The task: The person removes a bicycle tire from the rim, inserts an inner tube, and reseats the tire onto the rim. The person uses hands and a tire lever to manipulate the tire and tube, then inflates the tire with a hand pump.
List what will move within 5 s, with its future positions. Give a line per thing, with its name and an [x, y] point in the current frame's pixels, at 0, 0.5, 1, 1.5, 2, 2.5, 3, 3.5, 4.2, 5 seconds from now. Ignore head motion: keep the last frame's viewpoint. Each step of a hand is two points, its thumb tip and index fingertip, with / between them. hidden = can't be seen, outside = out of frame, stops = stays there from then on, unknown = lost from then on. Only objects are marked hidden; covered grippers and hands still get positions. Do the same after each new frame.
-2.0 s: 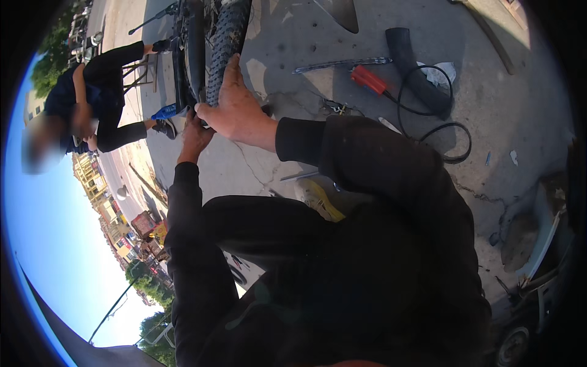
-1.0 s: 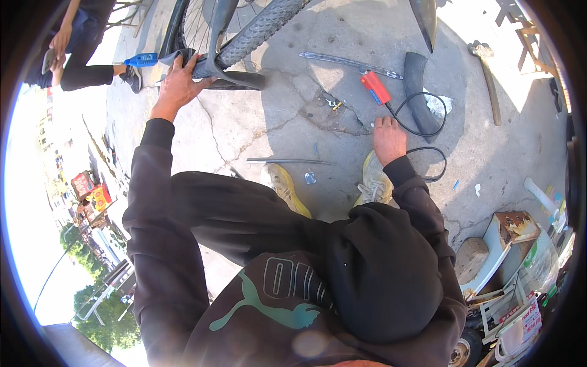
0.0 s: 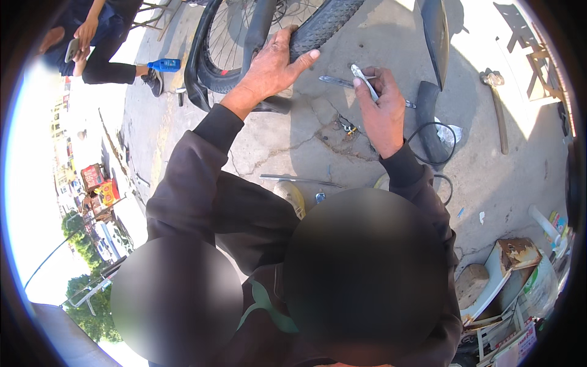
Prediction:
bicycle wheel with knobby tire: [312, 35] [318, 36] [328, 37] [318, 44] [318, 42] [300, 45] [294, 48] [272, 68] stops
long black inner tube: [252, 50] [265, 51] [269, 44] [256, 36] [260, 31] [255, 40] [279, 21] [295, 107] [227, 101] [196, 82]
small white glue tube: [364, 83] [316, 18] [393, 50] outside [388, 21] hidden hidden hidden hidden hidden
left hand: [315, 57]/[291, 29] [333, 56]/[310, 26] [328, 60]/[310, 29] [301, 72]/[294, 41] [306, 70]/[294, 39] [296, 74]/[292, 38] [281, 54]/[263, 37] [222, 83]/[231, 87] [220, 109]/[226, 106] [143, 71]/[144, 50]
right hand: [358, 81]/[364, 74] [318, 19]/[328, 14] [397, 50]/[401, 47] outside [401, 30]/[392, 13] [447, 200]/[454, 198] [280, 90]/[300, 79] outside [329, 135]/[313, 113] [339, 113]/[320, 92]

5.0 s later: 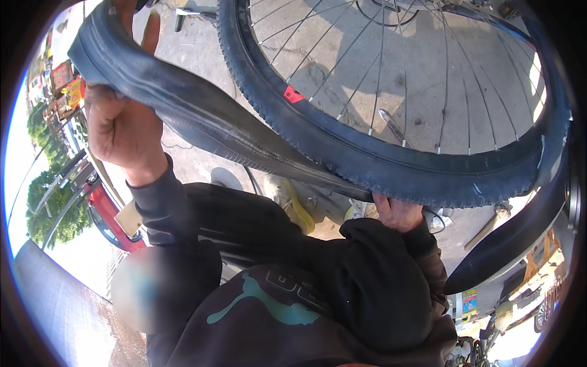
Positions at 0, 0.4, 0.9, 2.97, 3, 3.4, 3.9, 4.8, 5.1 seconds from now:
bicycle wheel with knobby tire: [394, 172] [340, 126] [400, 99] [420, 86] [416, 80] [428, 64] [392, 14] [437, 101] [426, 90]
long black inner tube: [220, 124] [351, 123] [190, 88] [358, 52] [350, 48] [311, 22] [273, 30] [302, 107] [319, 121]
left hand: [104, 80]/[102, 22] [254, 48]/[227, 54] [320, 86]/[326, 79] [315, 90]/[326, 77] [313, 86]/[323, 74] [308, 79]/[320, 63] [309, 92]/[322, 67] [333, 114]/[335, 98] [335, 111]/[339, 97]
right hand: [376, 188]/[375, 171] [384, 203]/[394, 180] [198, 98]/[216, 82] [367, 68]/[384, 49] [365, 69]/[381, 49] [338, 53]/[346, 32] [318, 77]/[314, 37] [319, 141]/[317, 112] [336, 147]/[336, 137]

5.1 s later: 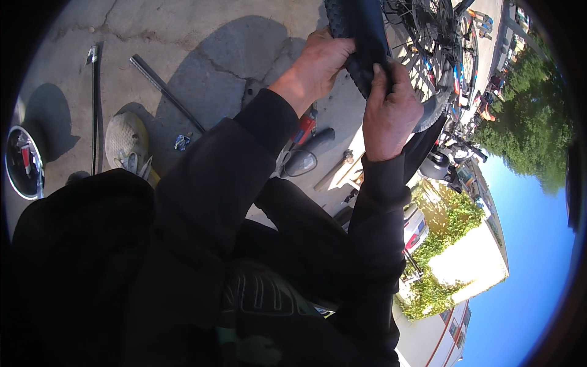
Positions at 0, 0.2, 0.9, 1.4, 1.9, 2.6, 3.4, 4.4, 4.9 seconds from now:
bicycle wheel with knobby tire: [353, 60] [353, 66] [345, 52] [331, 58] [340, 52] [368, 76] [363, 70] [361, 67] [348, 68]
long black inner tube: [370, 41] [368, 41] [348, 31] [334, 10] [348, 10] [365, 17] [370, 15] outside outside
left hand: [364, 42]/[365, 35] [361, 49]/[365, 44] [343, 67]/[351, 63] [333, 77]/[339, 62] [354, 74]/[356, 58] [360, 47]/[366, 43] [354, 49]/[365, 43] [362, 44]/[363, 40] [354, 28]/outside
right hand: [379, 68]/[380, 61] [375, 67]/[378, 61] [369, 66]/[375, 65] [368, 69]/[383, 69] [376, 74]/[388, 69] [373, 100]/[392, 92] [364, 96]/[385, 82] [356, 105]/[378, 84] [368, 7]/[369, 6]

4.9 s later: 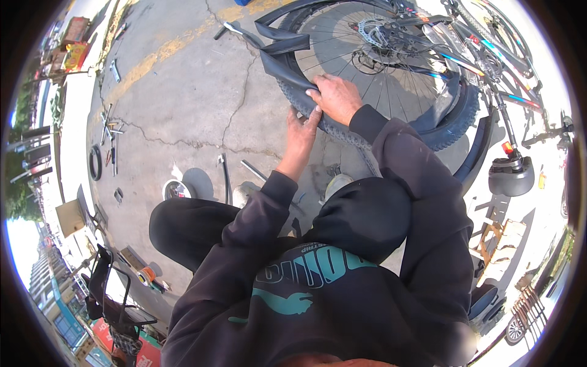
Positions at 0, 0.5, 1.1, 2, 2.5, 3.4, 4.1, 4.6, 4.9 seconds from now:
bicycle wheel with knobby tire: [344, 131] [329, 124] [337, 120] [285, 77] [330, 122] [289, 80] [297, 87] [289, 85] [296, 90]
long black inner tube: [286, 72] [306, 68] [305, 67] [309, 51] [294, 57] [272, 33] [293, 28] [281, 12] [282, 34]
left hand: [319, 107]/[303, 99] [273, 80]/[290, 72] [293, 99]/[303, 77] [325, 110]/[323, 85] [303, 118]/[324, 91] [313, 114]/[316, 104] [315, 120]/[321, 117] [318, 127]/[336, 121] [312, 131]/[323, 107]
right hand: [310, 92]/[318, 87] [337, 93]/[345, 92] [340, 110]/[348, 113] outside [338, 102]/[341, 103] [286, 52]/[293, 56] [304, 29]/[310, 31] [281, 24]/[277, 27] [289, 32]/[296, 34]

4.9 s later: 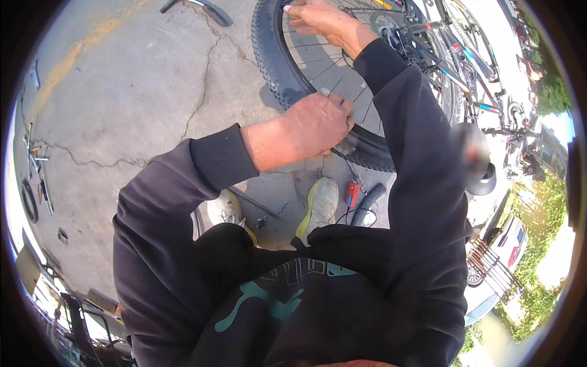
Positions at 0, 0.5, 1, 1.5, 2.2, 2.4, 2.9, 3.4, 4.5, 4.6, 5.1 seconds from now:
bicycle wheel with knobby tire: [293, 92] [370, 152] [344, 138] [363, 145] [365, 148] [357, 143] [372, 149] [340, 133] [361, 147] [368, 148] [360, 143]
long black inner tube: [283, 14] outside outside [286, 69] [266, 78] [262, 75] [321, 117] [299, 74] [274, 96] [290, 102] [323, 89]
left hand: [320, 148]/[336, 122] [335, 157]/[358, 135] [279, 121]/[322, 96] [324, 149]/[358, 134] [334, 154]/[351, 116] [340, 160]/[329, 126] [325, 162]/[344, 154] [289, 129]/[309, 103] [344, 157]/[349, 134] [333, 172]/[346, 151] [316, 145]/[341, 120]
right hand: [286, 11]/[289, 14] [394, 157]/[400, 138] [383, 169]/[391, 145] [378, 140]/[382, 121] [371, 129]/[373, 132] [366, 156]/[373, 142] [394, 143]/[404, 139] [371, 133]/[374, 128] [368, 174]/[380, 148] [375, 170]/[388, 149] [380, 153]/[380, 126]

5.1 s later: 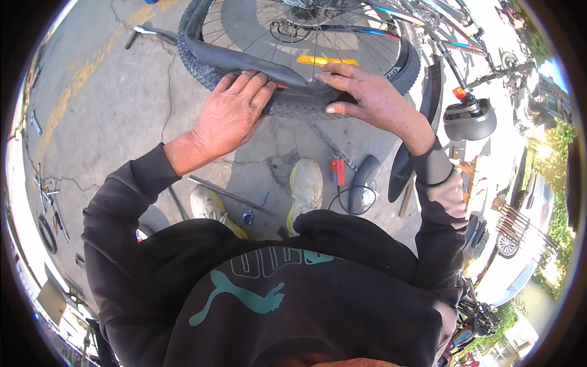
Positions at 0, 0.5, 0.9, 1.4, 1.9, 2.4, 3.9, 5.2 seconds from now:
bicycle wheel with knobby tire: [303, 104] [305, 106] [314, 104] [303, 105] [305, 104] [327, 108] [303, 107] [301, 99]
long black inner tube: [257, 66] [252, 71] [221, 69] [208, 67] [209, 73] [287, 90] [309, 94] [269, 66]
left hand: [260, 118]/[272, 86] [252, 110]/[267, 88] [272, 113]/[295, 75] [276, 123]/[271, 98] [288, 117]/[283, 94] [286, 145]/[300, 126] [292, 111]/[286, 83] [253, 57]/[241, 54]
right hand: [329, 109]/[320, 80] [328, 102]/[311, 78] [301, 76]/[315, 65] [304, 96]/[315, 92] [319, 117]/[331, 99] [356, 90]/[371, 81] [340, 99]/[359, 89] [353, 177]/[364, 181]

